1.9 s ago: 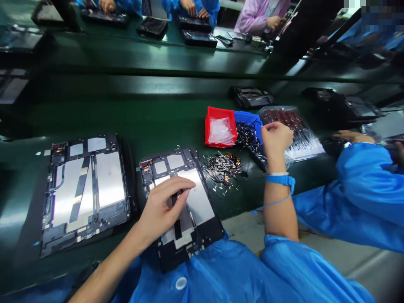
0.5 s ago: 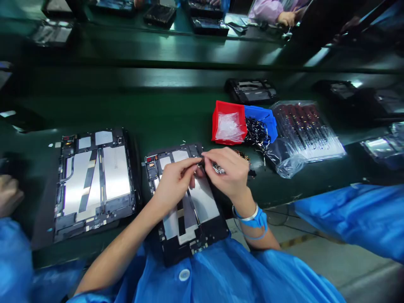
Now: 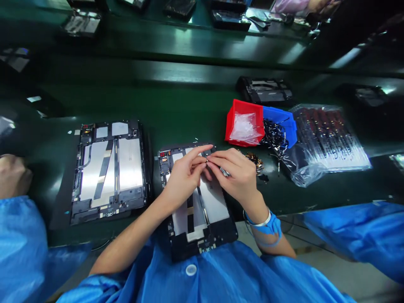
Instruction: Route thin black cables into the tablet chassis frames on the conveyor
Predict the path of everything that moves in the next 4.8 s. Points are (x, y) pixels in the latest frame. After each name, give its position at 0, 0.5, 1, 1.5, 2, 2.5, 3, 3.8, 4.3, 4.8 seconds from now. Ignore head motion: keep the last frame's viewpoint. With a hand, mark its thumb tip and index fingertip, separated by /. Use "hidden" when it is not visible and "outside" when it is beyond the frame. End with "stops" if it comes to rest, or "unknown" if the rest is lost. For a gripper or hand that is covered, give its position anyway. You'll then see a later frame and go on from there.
thin black cable: (207, 159) (205, 162) (183, 180) (167, 194) (168, 194) (170, 192) (167, 191) (175, 186) (172, 182) (173, 180)
left hand: (205, 165)/(214, 147) (207, 164)/(201, 136) (144, 209)/(151, 195) (158, 226)/(164, 208) (160, 223)/(165, 204) (160, 221)/(165, 205) (161, 219)/(165, 205) (171, 224)/(174, 201) (172, 225)/(176, 201) (176, 220)/(178, 200)
right hand: (211, 164)/(204, 164) (238, 139)/(233, 130) (181, 181)/(184, 179) (159, 189)/(170, 185) (163, 187)/(170, 186) (168, 186)/(170, 186) (170, 186)/(169, 187) (176, 180)/(176, 181) (174, 175)/(171, 173) (183, 182)/(175, 178)

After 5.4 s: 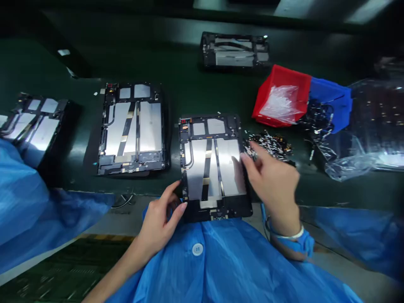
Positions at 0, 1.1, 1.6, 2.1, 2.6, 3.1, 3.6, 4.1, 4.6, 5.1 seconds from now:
open tablet chassis: (213, 168) hidden (107, 29) stops
open tablet chassis: (235, 51) (235, 51) (241, 42) (250, 29) (199, 159) (209, 158) stops
thin black cable: hidden (312, 100) (387, 91) (367, 100) (335, 103) (232, 141) (227, 138) (220, 130) (213, 133) (200, 141)
right hand: (239, 154)/(241, 144) (312, 102)/(307, 101) (369, 95)/(362, 97) (357, 100)/(363, 100) (329, 106)/(340, 105) (229, 149)/(233, 143) (232, 136)/(226, 140) (241, 126)/(232, 124) (279, 108)/(270, 98) (204, 138)/(196, 140)

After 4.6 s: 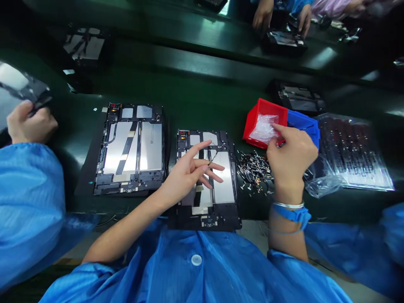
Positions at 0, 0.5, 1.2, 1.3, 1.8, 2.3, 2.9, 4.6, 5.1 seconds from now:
thin black cable: (213, 157) (202, 165) (187, 167) (186, 167) (187, 165) (187, 162) (188, 160) hidden hidden
thin black cable: hidden hidden hidden hidden hidden hidden hidden (301, 153) (320, 150)
left hand: (212, 166)/(211, 143) (167, 177)/(173, 152) (170, 192)/(177, 178) (170, 192)/(177, 178) (182, 196)/(185, 176) (181, 195)/(186, 176) (182, 195)/(188, 176) (159, 61)/(154, 52) (205, 141)/(209, 129)
right hand: (267, 139)/(260, 130) (205, 163)/(198, 165) (184, 169)/(184, 163) (184, 167)/(185, 165) (187, 164)/(189, 165) (188, 163)/(190, 165) (194, 165)/(187, 158) (306, 157)/(301, 153) (329, 150)/(321, 150)

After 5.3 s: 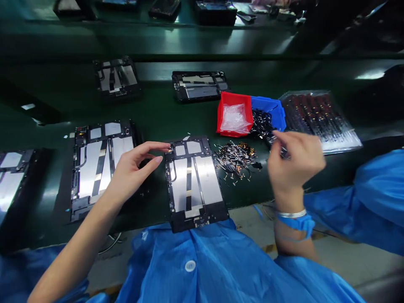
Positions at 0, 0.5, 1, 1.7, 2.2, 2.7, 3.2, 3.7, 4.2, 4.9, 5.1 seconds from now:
open tablet chassis: (200, 85) (200, 85) (200, 85) (200, 85) (200, 85) (200, 85) (200, 85) (200, 85) (150, 87) (166, 154) (174, 183)
thin black cable: (273, 136) (192, 172) (187, 171) (185, 174) (190, 169) (188, 163) (182, 168) (194, 151) (205, 138) (242, 132) (234, 135)
left hand: (165, 156)/(170, 147) (169, 171)/(176, 162) (171, 178)/(179, 174) (186, 178)/(187, 188) (187, 174)/(194, 180) (186, 168)/(189, 150) (182, 167)/(182, 142) (167, 132)/(166, 117) (140, 83)/(127, 82) unknown
right hand: (274, 138)/(267, 133) (202, 167)/(200, 170) (188, 177)/(189, 178) (190, 177)/(184, 179) (192, 170)/(188, 175) (200, 158)/(194, 160) (227, 132)/(219, 129) (196, 147)/(193, 151) (211, 137)/(204, 138) (240, 125)/(241, 124) (231, 130)/(234, 129)

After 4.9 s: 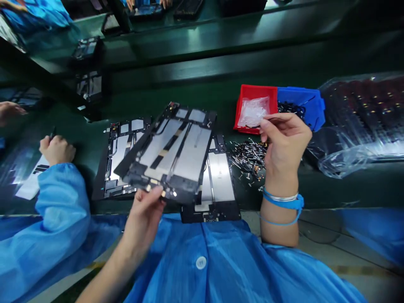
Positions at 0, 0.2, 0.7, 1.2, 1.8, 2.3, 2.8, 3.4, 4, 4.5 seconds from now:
open tablet chassis: (180, 148) (185, 177) (201, 177) (201, 177) (201, 177) (201, 177) (201, 177) (201, 177) (199, 179) (199, 175)
thin black cable: (259, 126) (251, 129) (178, 172) (178, 174) (181, 172) (182, 170) (182, 165) (182, 165) (179, 171) (179, 169)
right hand: (257, 118)/(259, 118) (246, 124)/(251, 124) (176, 176)/(175, 169) (175, 174)/(175, 171) (176, 165)/(178, 166) (180, 164)/(179, 167) (181, 160)/(178, 157) (188, 163)/(180, 160) (216, 177)/(222, 167) (218, 176)/(222, 165)

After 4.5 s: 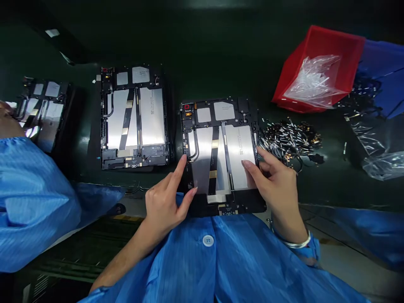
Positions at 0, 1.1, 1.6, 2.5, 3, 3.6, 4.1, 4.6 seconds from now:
open tablet chassis: (221, 157) (220, 156) (217, 157) (227, 69) outside (190, 2) stops
thin black cable: (196, 146) (196, 145) (195, 143) (189, 45) hidden hidden hidden hidden
thin black cable: hidden hidden hidden hidden (226, 150) (214, 156) (222, 155) (214, 151)
left hand: (193, 185)/(186, 154) (192, 186)/(185, 155) (194, 191)/(181, 152) (182, 117)/(173, 88) (189, 23)/(182, 3) (172, 24)/outside (213, 170)/(215, 156) (215, 154)/(215, 153)
right hand: (245, 160)/(248, 147) (219, 165)/(210, 148) (198, 165)/(192, 152) (296, 128)/(285, 107) (269, 129)/(258, 129) (231, 153)/(225, 161) (222, 158)/(223, 162) (227, 152)/(215, 153)

